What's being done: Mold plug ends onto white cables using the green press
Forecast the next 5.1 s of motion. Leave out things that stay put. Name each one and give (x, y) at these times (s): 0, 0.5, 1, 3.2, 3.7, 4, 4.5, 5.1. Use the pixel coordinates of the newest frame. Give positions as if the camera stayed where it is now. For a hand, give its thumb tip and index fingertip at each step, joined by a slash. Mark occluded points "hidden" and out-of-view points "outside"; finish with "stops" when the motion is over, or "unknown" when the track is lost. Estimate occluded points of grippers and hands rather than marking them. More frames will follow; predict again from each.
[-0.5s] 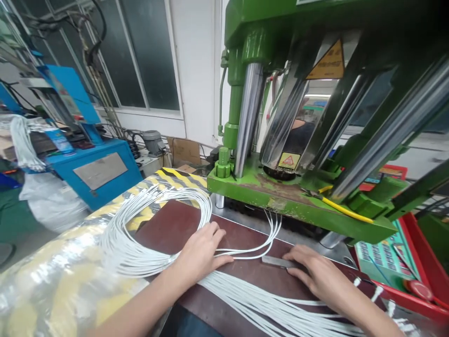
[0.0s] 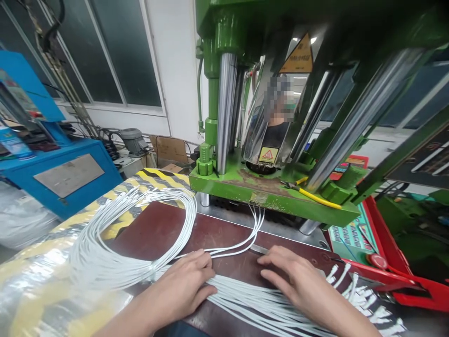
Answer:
slotted metal holder bar: (267, 251) (267, 251) (267, 251) (267, 251) (267, 251) (267, 251) (285, 246) (301, 253)
four white cables with bare connectors: hidden (233, 277) (229, 268) (317, 285) (311, 287) (290, 285) (284, 278) (283, 276)
left hand: (216, 286)/(213, 289) (214, 273)/(213, 276) (212, 272)/(205, 281) unknown
right hand: (267, 270)/(259, 266) (254, 288)/(256, 297) (250, 268)/(252, 280) (299, 239)/(274, 256) (306, 250)/(276, 260) (295, 240)/(279, 249) (296, 252)/(292, 247) (295, 237)/(279, 224)

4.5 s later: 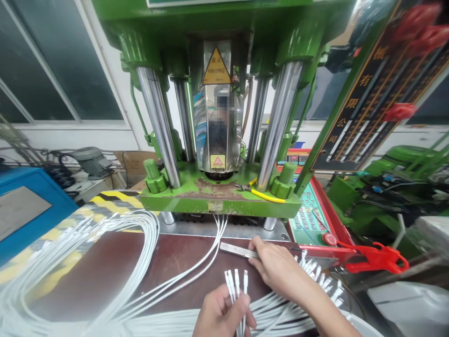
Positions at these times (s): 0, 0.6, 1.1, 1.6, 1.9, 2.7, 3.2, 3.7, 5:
slotted metal holder bar: (244, 253) (253, 259) (254, 265) (252, 265) (246, 259) (251, 267) (245, 262) (247, 262) (241, 260)
left hand: (253, 291)/(249, 310) (255, 290)/(258, 315) (257, 292)/(260, 320) (258, 293)/(258, 314) (259, 292)/(259, 313) (249, 286)/(247, 307) (251, 282)/(248, 299) (239, 275)/(239, 288) (235, 277)/(239, 286)
right hand: (254, 257)/(251, 252) (245, 245)/(235, 232) (244, 247)/(233, 234) (243, 249)/(231, 237) (241, 251)/(229, 239) (242, 254)/(229, 242) (241, 255)/(228, 244) (245, 253)/(232, 243) (243, 275)/(229, 251)

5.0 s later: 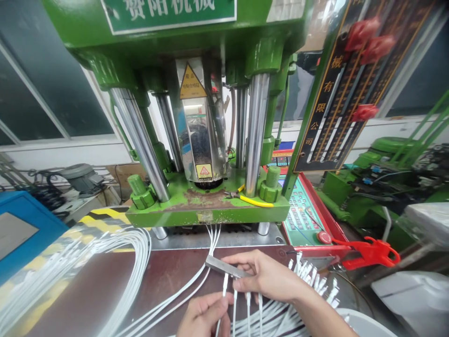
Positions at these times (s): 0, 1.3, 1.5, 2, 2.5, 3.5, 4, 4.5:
slotted metal holder bar: (235, 271) (235, 269) (243, 258) (236, 260) (224, 266) (219, 278) stops
four white cables with molded plugs: (196, 277) (196, 277) (196, 277) (189, 266) (180, 256) (185, 258) (189, 254) outside
four white cables with bare connectors: (240, 304) (242, 305) (247, 296) (234, 290) (223, 284) hidden hidden hidden
left hand: (229, 292)/(235, 300) (219, 275)/(223, 284) (207, 259)/(204, 256) (210, 256)/(210, 254) (208, 228)/(215, 233) (210, 239)/(216, 243) (212, 241)/(218, 245) (184, 275)/(200, 282)
right hand: (236, 289)/(221, 264) (241, 286)/(224, 264) (254, 272)/(232, 251) (241, 268)/(227, 256) (230, 266)/(218, 261) unknown

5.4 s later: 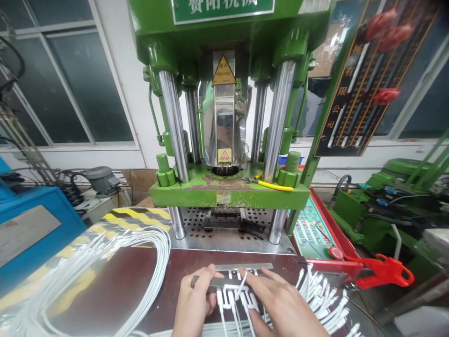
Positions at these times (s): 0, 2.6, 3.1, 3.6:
slotted metal holder bar: (228, 284) (219, 254) (228, 242) (227, 243)
four white cables with molded plugs: (235, 311) hidden hidden (157, 245)
right hand: (262, 307)/(238, 272) (216, 253)/(221, 262) (231, 244)/(233, 242) (230, 246)/(233, 244)

